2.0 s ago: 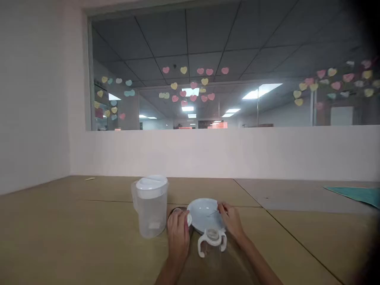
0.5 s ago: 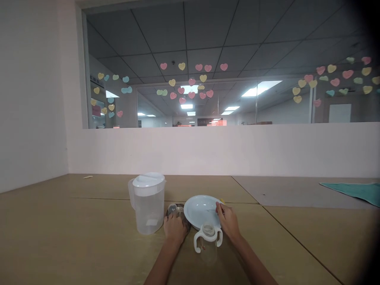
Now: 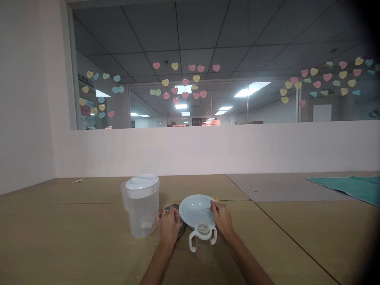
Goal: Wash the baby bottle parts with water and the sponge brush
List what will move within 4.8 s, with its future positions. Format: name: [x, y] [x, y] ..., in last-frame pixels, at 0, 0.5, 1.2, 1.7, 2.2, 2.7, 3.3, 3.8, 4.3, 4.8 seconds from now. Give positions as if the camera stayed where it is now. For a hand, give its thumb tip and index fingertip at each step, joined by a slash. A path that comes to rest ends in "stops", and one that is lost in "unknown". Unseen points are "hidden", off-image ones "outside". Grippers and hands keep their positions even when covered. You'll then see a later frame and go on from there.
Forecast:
clear bottle straw with disc top: [169, 209] [177, 200] [196, 209] [195, 212] [196, 212] [200, 214] [203, 215] [202, 216] [202, 217] [199, 215]
left hand: [176, 214]/[178, 215] [173, 204]/[177, 202] [195, 213]/[200, 212] [193, 214]/[199, 214] [194, 214]/[198, 217] [197, 215]/[201, 217] [202, 219]/[203, 222] [201, 217]/[204, 221] [201, 218]/[205, 225] [201, 219]/[204, 224]
right hand: [212, 200]/[210, 212] [214, 199]/[210, 205] [208, 203]/[202, 208] [217, 205]/[213, 219] [214, 202]/[218, 219] [212, 203]/[216, 220] [201, 204]/[205, 216] [213, 200]/[211, 219] [204, 205]/[207, 225] [198, 211]/[200, 222]

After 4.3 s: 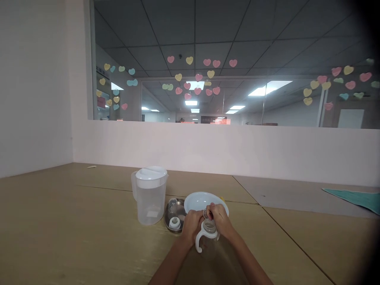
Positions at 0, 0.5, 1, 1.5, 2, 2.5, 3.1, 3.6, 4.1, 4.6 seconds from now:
thin wire straw brush: hidden hidden hidden hidden hidden hidden hidden hidden [210, 202] [220, 198]
left hand: [205, 215]/[209, 222] [205, 215]/[208, 221] [205, 211]/[208, 216] [205, 213]/[208, 220] [206, 213]/[209, 219] [206, 214]/[209, 221] [205, 211]/[208, 214] [203, 210]/[206, 214] [202, 208]/[205, 214] [205, 209]/[208, 209]
right hand: [210, 202]/[212, 221] [203, 207]/[204, 218] [207, 206]/[204, 216] [207, 205]/[203, 204] [208, 212]/[205, 204] [204, 213]/[207, 208] [201, 213]/[208, 213] [203, 205]/[206, 208] [212, 195]/[214, 200] [228, 189]/[230, 194]

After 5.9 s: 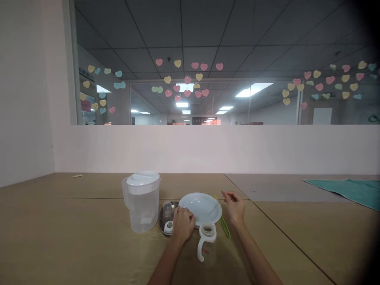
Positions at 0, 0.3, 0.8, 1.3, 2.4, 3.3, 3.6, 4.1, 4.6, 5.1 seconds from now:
thin wire straw brush: [218, 203] [207, 203] [207, 204] [211, 203] [215, 206] [204, 212] stops
clear bottle straw with disc top: [195, 218] [192, 215] [194, 201] [204, 209] [208, 213] [209, 214] [197, 207] [212, 214] [203, 221] [205, 227]
left hand: [192, 215]/[195, 222] [192, 216]/[196, 220] [190, 203]/[194, 199] [196, 213]/[203, 209] [201, 217]/[206, 211] [202, 219]/[208, 215] [193, 211]/[197, 205] [205, 220]/[210, 216] [201, 218]/[206, 219] [180, 212]/[183, 211]
right hand: [223, 190]/[224, 194] [213, 198]/[213, 202] [214, 199]/[213, 204] [213, 199]/[213, 204] [224, 202]/[216, 205] [208, 225]/[205, 224] [207, 225]/[207, 218] [207, 227]/[203, 218] [206, 229]/[204, 217] [206, 228]/[201, 221]

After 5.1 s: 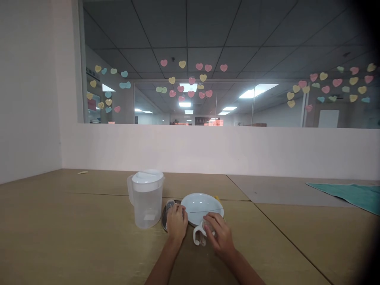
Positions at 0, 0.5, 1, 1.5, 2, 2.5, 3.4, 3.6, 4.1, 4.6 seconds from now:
white bottle collar with nipple: [168, 226] [171, 219] [174, 212] [175, 202] [223, 229] [216, 219] [228, 217] [228, 218] [225, 218] [235, 214]
clear baby bottle with white handles: [204, 236] [204, 236] [204, 236] [204, 236] [204, 236] [204, 236] [211, 231] [211, 231] [209, 230] [213, 233]
left hand: [182, 210]/[185, 209] [177, 214]/[178, 214] [177, 215]/[180, 215] [174, 208]/[173, 200] [222, 244]/[228, 244] [213, 231]/[220, 229] [229, 244]/[223, 247] [231, 248]/[224, 247] [229, 244]/[224, 244] [216, 233]/[219, 223]
right hand: [208, 226]/[203, 219] [208, 225]/[203, 219] [207, 225]/[203, 219] [208, 225]/[204, 213] [213, 221]/[222, 210] [215, 223]/[212, 213] [221, 212]/[218, 215] [221, 212]/[220, 216] [221, 219]/[222, 212] [229, 210]/[232, 206]

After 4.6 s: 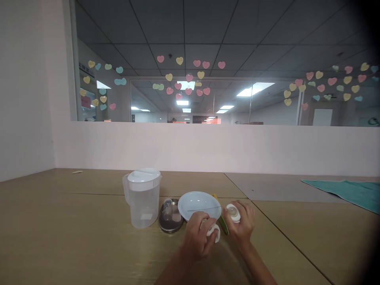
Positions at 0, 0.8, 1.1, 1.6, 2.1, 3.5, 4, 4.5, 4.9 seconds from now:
white bottle collar with nipple: [233, 213] [212, 223] [211, 223] [208, 223] [208, 220] stops
left hand: [214, 232]/[217, 222] [210, 231]/[209, 212] [211, 231]/[207, 208] stops
right hand: [227, 209]/[229, 205] [209, 221]/[206, 219] [209, 221]/[206, 216] [204, 225]/[201, 219] [204, 221]/[205, 218] [214, 217]/[215, 227] [212, 218]/[212, 222] [213, 218]/[213, 223] [210, 221]/[209, 215]

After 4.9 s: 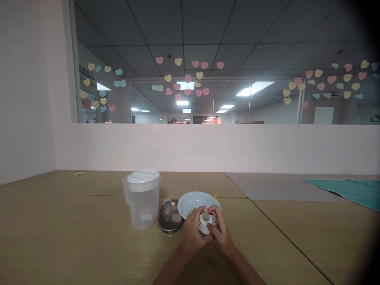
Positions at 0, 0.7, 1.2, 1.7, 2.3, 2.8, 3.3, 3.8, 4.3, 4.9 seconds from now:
left hand: [210, 232]/[207, 209] [211, 230]/[205, 215] [211, 229]/[209, 219] [208, 230]/[204, 219] [210, 230]/[203, 216] [210, 231]/[203, 219] [208, 228]/[203, 212] [208, 238]/[207, 215] [178, 205]/[181, 203] [174, 215]/[176, 206]
right hand: [209, 222]/[208, 215] [212, 221]/[214, 227] [213, 221]/[210, 216] [208, 232]/[206, 232] [213, 228]/[211, 223] [209, 220]/[207, 211] [201, 219]/[201, 211] [203, 220]/[204, 219] stops

